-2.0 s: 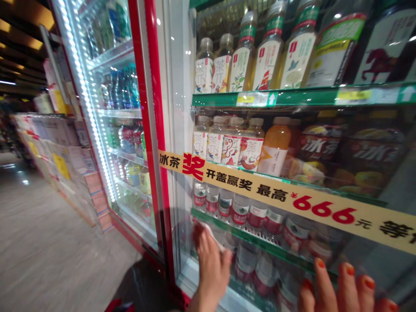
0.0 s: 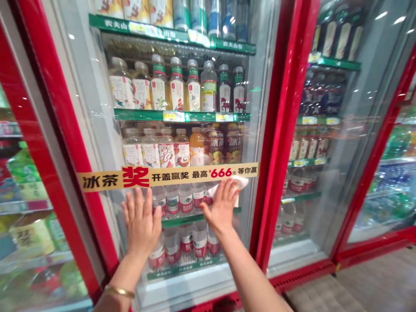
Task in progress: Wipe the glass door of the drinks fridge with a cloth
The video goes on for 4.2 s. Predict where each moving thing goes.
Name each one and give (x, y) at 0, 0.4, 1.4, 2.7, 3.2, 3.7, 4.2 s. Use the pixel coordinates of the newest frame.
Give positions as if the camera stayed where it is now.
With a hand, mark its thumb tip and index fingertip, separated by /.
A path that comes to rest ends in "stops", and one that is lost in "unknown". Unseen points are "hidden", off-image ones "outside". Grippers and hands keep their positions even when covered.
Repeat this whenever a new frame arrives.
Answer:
white cloth: (229, 186) (199, 205) (226, 207) (227, 143) (253, 79) (234, 78) (217, 121)
left hand: (158, 210)/(145, 191) (162, 208)/(149, 193) (162, 211)/(151, 195) (141, 194)/(124, 175) (147, 156)/(134, 130) stops
right hand: (209, 210)/(224, 187) (187, 224)/(198, 200) (205, 220)/(217, 201) (204, 168)/(210, 142) (216, 109)/(233, 84) (211, 116)/(223, 85) (206, 139)/(217, 99)

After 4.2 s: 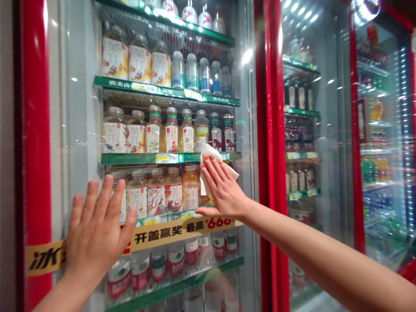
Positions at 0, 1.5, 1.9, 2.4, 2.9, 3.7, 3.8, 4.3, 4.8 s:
white cloth: (214, 166) (183, 116) (79, 111) (146, 157) (234, 220) (232, 260) (250, 241) (228, 244) (205, 244)
left hand: (135, 209)/(122, 182) (137, 196)/(95, 168) (129, 205)/(65, 184) (125, 203)/(93, 178) (134, 244)/(132, 218) (132, 257)/(125, 230) (132, 257)/(125, 231) (133, 250)/(126, 229) (135, 253)/(124, 232)
right hand: (203, 185)/(213, 145) (180, 147)/(179, 120) (91, 131)/(79, 112) (150, 178)/(139, 152) (199, 250)/(214, 220) (200, 283)/(214, 254) (217, 257)/(239, 236) (196, 272)/(216, 243) (189, 274)/(205, 240)

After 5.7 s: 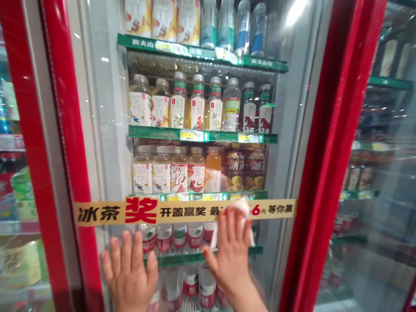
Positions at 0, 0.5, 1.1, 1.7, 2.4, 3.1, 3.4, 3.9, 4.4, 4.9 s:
white cloth: (235, 218) (215, 243) (262, 261) (266, 247) (244, 282) (253, 230) (202, 238) (144, 208) (236, 191) (259, 220)
left hand: (152, 252)/(138, 237) (153, 252)/(139, 237) (153, 253)/(139, 238) (152, 253)/(139, 238) (152, 253)/(140, 238) (152, 291)/(128, 286) (154, 293)/(132, 286) (157, 296)/(125, 297) (152, 303)/(123, 299) (152, 272)/(127, 265)
right hand: (207, 246)/(225, 214) (197, 268)/(204, 236) (232, 264)/(249, 246) (234, 254)/(257, 238) (222, 291)/(229, 269) (224, 242)/(244, 226) (185, 261)/(177, 240) (135, 252)/(113, 233) (213, 215)/(229, 189) (235, 232)/(255, 216)

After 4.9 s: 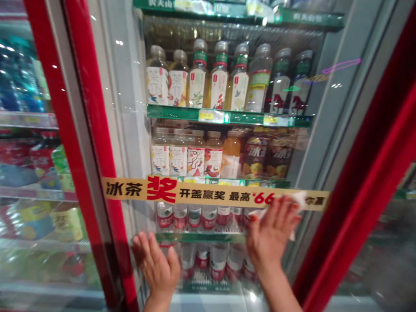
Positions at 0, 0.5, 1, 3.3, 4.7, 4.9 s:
white cloth: (281, 211) (243, 217) (213, 233) (271, 229) (338, 94) (251, 179)
right hand: (251, 219)/(277, 206) (223, 229)/(232, 208) (203, 250)/(200, 233) (243, 235)/(252, 217) (280, 136)/(294, 102) (247, 196)/(234, 172)

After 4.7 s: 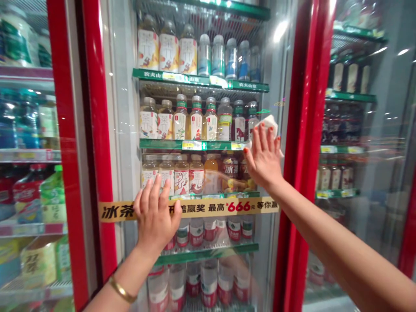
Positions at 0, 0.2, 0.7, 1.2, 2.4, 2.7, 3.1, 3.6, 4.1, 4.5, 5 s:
white cloth: (266, 134) (225, 193) (246, 177) (276, 204) (242, 245) (216, 251) (215, 252) (209, 251) (203, 249) (203, 238) (194, 236)
left hand: (176, 200)/(169, 179) (169, 184)/(167, 163) (170, 179)/(167, 156) (171, 180)/(167, 156) (171, 181)/(166, 158) (171, 181)/(167, 158) (169, 203)/(169, 181) (162, 261)/(161, 246) (161, 263)/(161, 249) (162, 262)/(161, 248) (164, 261)/(161, 247)
right hand: (240, 160)/(245, 138) (223, 207)/(212, 188) (231, 200)/(227, 181) (246, 220)/(258, 204) (222, 255)/(232, 235) (205, 267)/(212, 243) (202, 268)/(211, 246) (203, 267)/(207, 246) (192, 269)/(197, 244) (194, 257)/(202, 232) (185, 256)/(189, 230)

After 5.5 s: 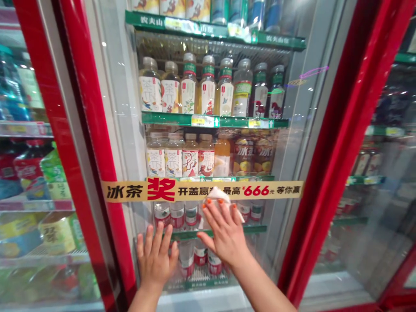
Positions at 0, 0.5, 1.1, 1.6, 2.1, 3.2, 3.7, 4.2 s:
white cloth: (221, 204) (245, 221) (298, 159) (261, 138) (202, 157) hidden (196, 179) (206, 141)
left hand: (173, 238)/(171, 227) (173, 238)/(171, 227) (172, 227)/(175, 214) (181, 162)/(174, 132) (181, 163)/(152, 132) (137, 96)/(115, 61) (196, 176)/(213, 145) (202, 155)/(226, 122)
right hand: (206, 225)/(211, 201) (223, 234)/(234, 214) (258, 175)/(285, 155) (248, 165)/(256, 135) (210, 167)/(200, 136) (144, 131)/(119, 69) (274, 165)/(291, 137) (266, 174)/(282, 146)

